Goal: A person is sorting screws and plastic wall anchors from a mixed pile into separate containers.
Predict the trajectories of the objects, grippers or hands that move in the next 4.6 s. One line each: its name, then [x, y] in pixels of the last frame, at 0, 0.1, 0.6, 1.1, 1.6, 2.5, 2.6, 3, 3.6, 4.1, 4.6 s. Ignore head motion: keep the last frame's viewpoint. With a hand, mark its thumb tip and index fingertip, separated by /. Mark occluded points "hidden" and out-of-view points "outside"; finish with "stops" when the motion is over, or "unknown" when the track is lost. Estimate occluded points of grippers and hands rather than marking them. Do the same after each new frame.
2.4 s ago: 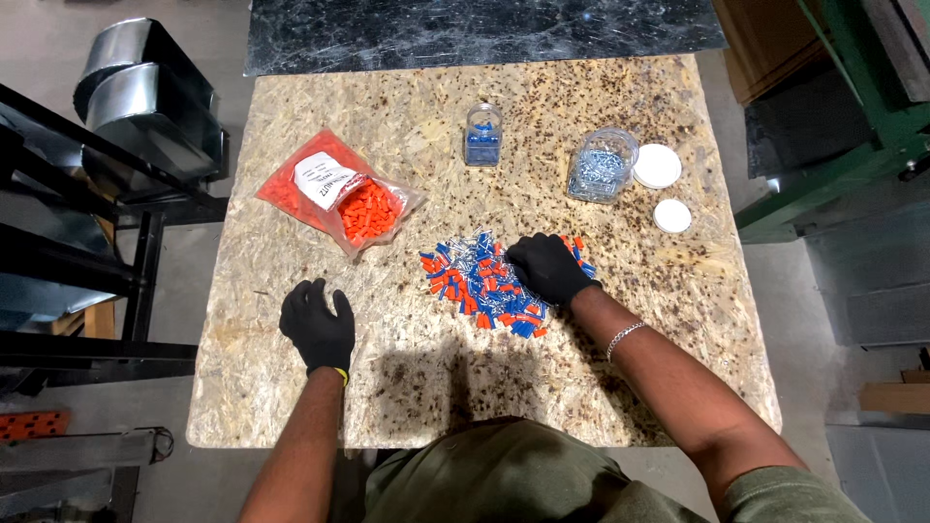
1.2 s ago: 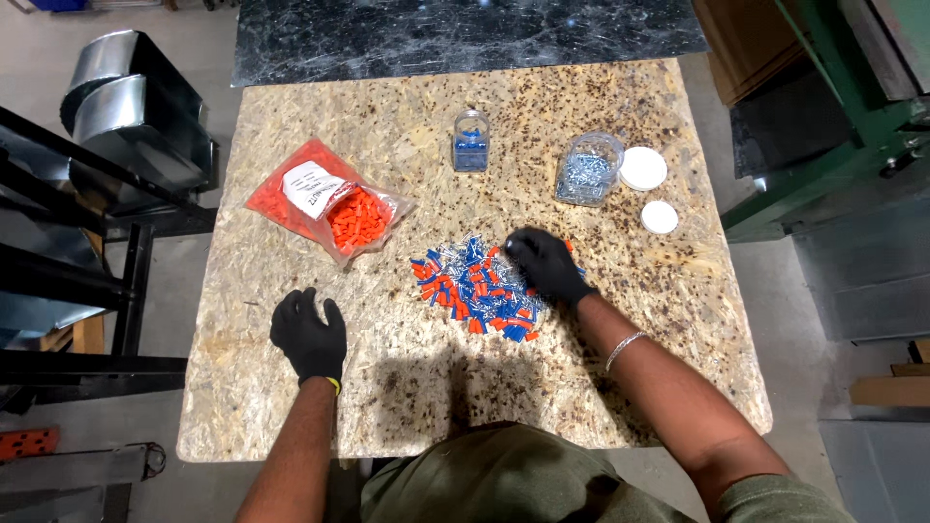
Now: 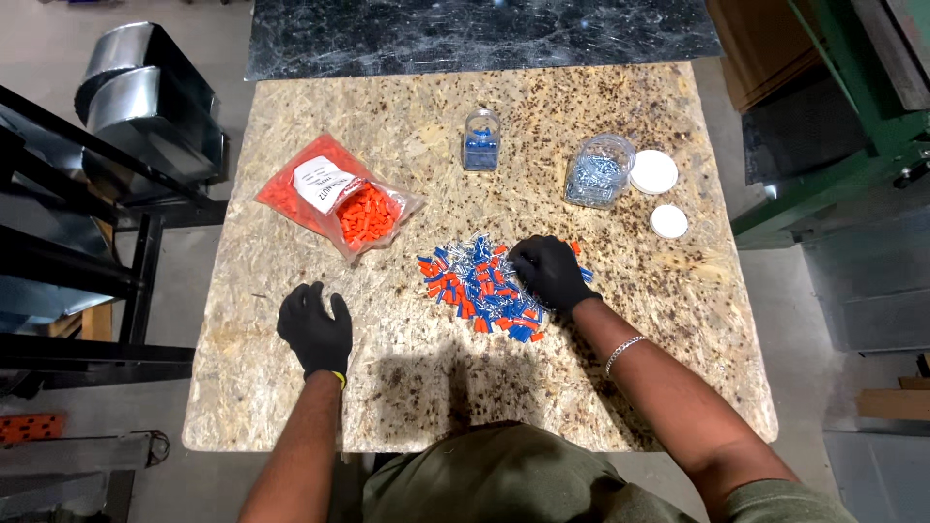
blue plastic wall anchor: hidden hidden hidden hidden hidden hidden hidden hidden hidden [481, 251] [510, 143]
right hand: [511, 258]/[510, 258] [512, 259]/[512, 256] [529, 245]/[522, 239] [530, 241]/[523, 231] [613, 157]/[614, 158] [525, 251]/[529, 251] [522, 256]/[527, 253] [509, 250]/[501, 247] [480, 255]/[475, 239] [487, 261]/[482, 251] [505, 147]/[501, 142]

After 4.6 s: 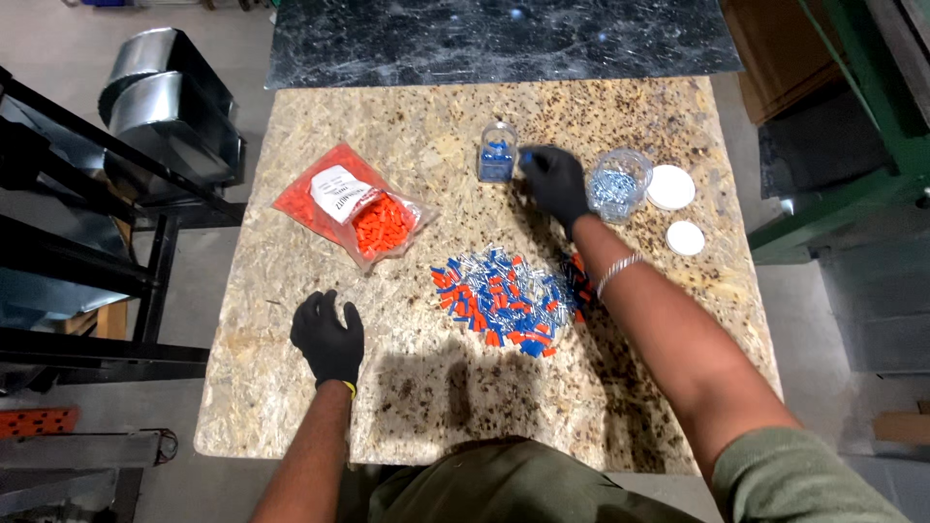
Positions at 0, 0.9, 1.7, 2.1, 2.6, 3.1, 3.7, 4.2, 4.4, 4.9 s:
orange plastic wall anchor: hidden [575, 262] [542, 265] [483, 254] [391, 208] hidden hidden hidden hidden hidden
right hand: [521, 161]/[518, 155] [578, 263]/[570, 250] [542, 269]/[542, 258] [477, 260]/[482, 261] [396, 224]/[394, 220] [560, 201]/[553, 197] [521, 278]/[522, 271] [527, 281]/[520, 259] [531, 264]/[527, 241] [625, 170]/[630, 148]

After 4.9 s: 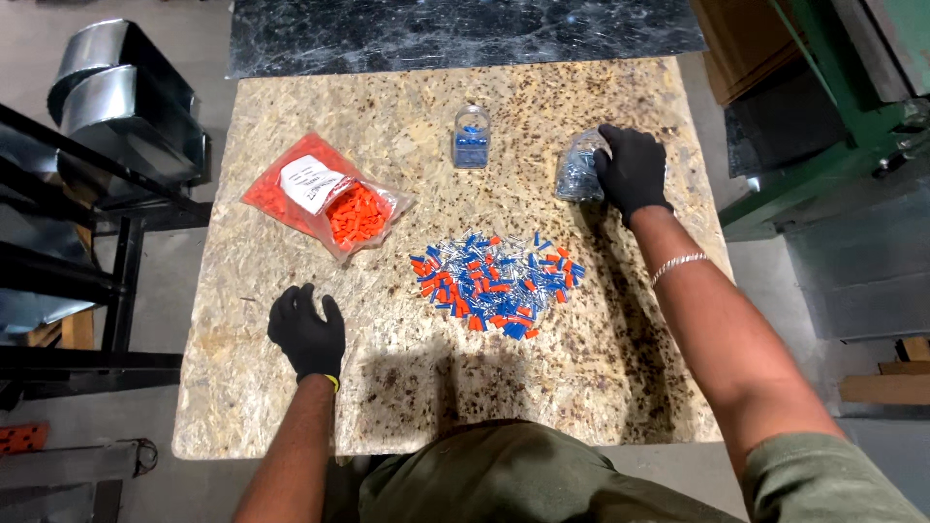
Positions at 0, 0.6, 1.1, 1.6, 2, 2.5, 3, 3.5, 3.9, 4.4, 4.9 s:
small silver screw: hidden hidden [499, 257] [600, 144] hidden hidden hidden hidden hidden hidden hidden
small silver screw: hidden hidden hidden hidden hidden hidden hidden hidden [503, 255] [598, 147] hidden
right hand: [597, 152]/[601, 129] [494, 267]/[499, 264] [509, 252]/[497, 251] [601, 147]/[601, 139] [510, 228]/[505, 218] [499, 261]/[505, 259] [508, 259]/[512, 256] [501, 250]/[499, 255] [512, 240]/[511, 240] [597, 142]/[599, 148] [466, 255]/[460, 248]

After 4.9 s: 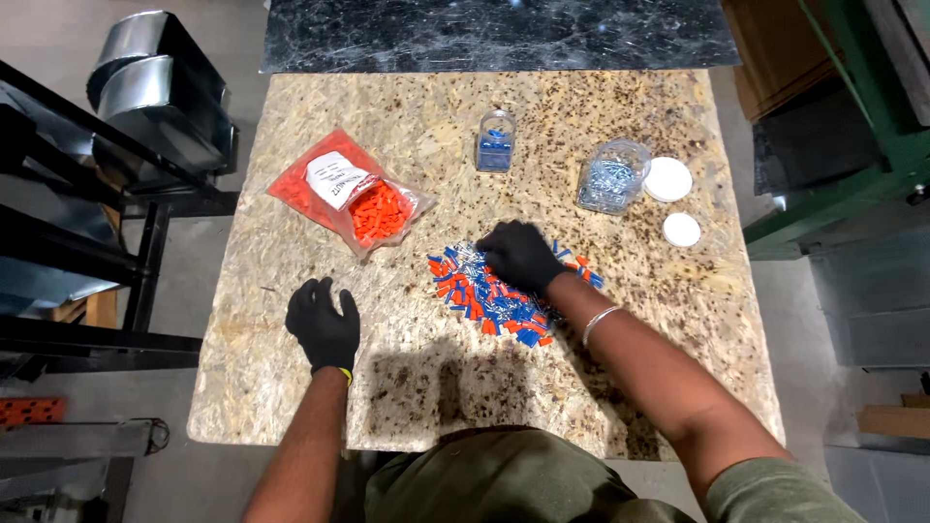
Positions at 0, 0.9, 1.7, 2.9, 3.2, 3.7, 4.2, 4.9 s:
small silver screw: hidden hidden hidden [528, 230] [651, 161] hidden hidden hidden
right hand: [485, 257]/[479, 250] [522, 247]/[517, 240] [521, 236]/[519, 236] [523, 238]/[521, 227] [627, 156]/[632, 148] [525, 275]/[531, 276] [521, 278]/[531, 277] [541, 226]/[540, 222]

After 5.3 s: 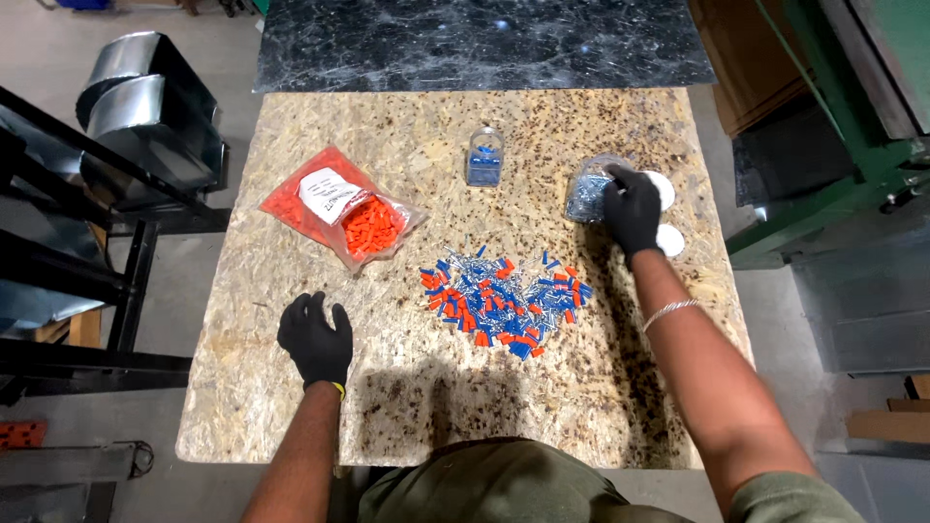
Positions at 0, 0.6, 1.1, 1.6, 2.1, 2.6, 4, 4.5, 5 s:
small silver screw: hidden hidden [484, 268] [613, 164] hidden hidden hidden hidden hidden
right hand: [611, 183]/[608, 170] [482, 268]/[473, 260] [490, 269]/[484, 266] [613, 170]/[613, 165] [517, 266]/[513, 259] [507, 272]/[501, 270] [484, 263]/[484, 260] [441, 246]/[445, 242] [463, 243]/[465, 235]

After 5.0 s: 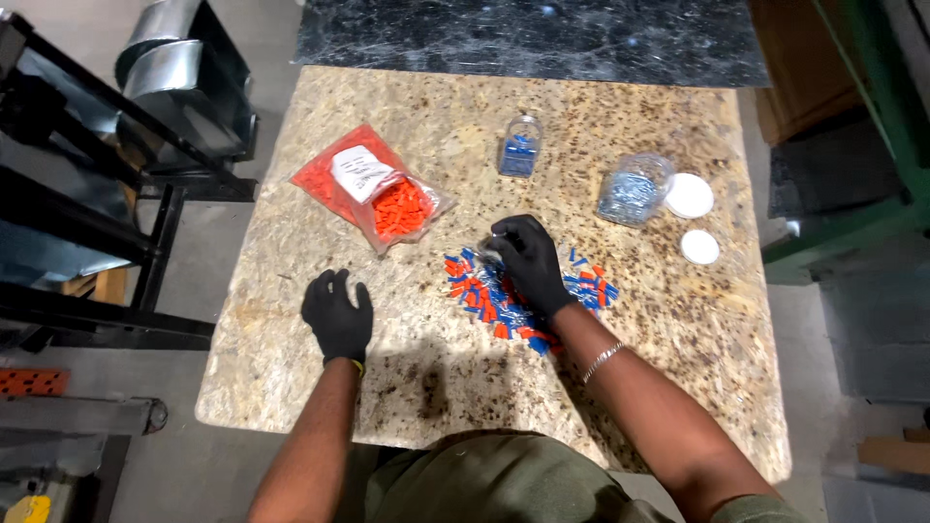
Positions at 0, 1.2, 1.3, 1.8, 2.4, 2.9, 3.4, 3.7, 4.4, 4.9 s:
right hand: [493, 236]/[494, 228] [564, 255]/[561, 249] [563, 259]/[562, 253] [570, 252]/[560, 262] [637, 197]/[624, 204] [629, 186]/[622, 200] [521, 285]/[517, 280] [498, 310]/[489, 297] [518, 278]/[513, 270] [525, 249]/[516, 254]

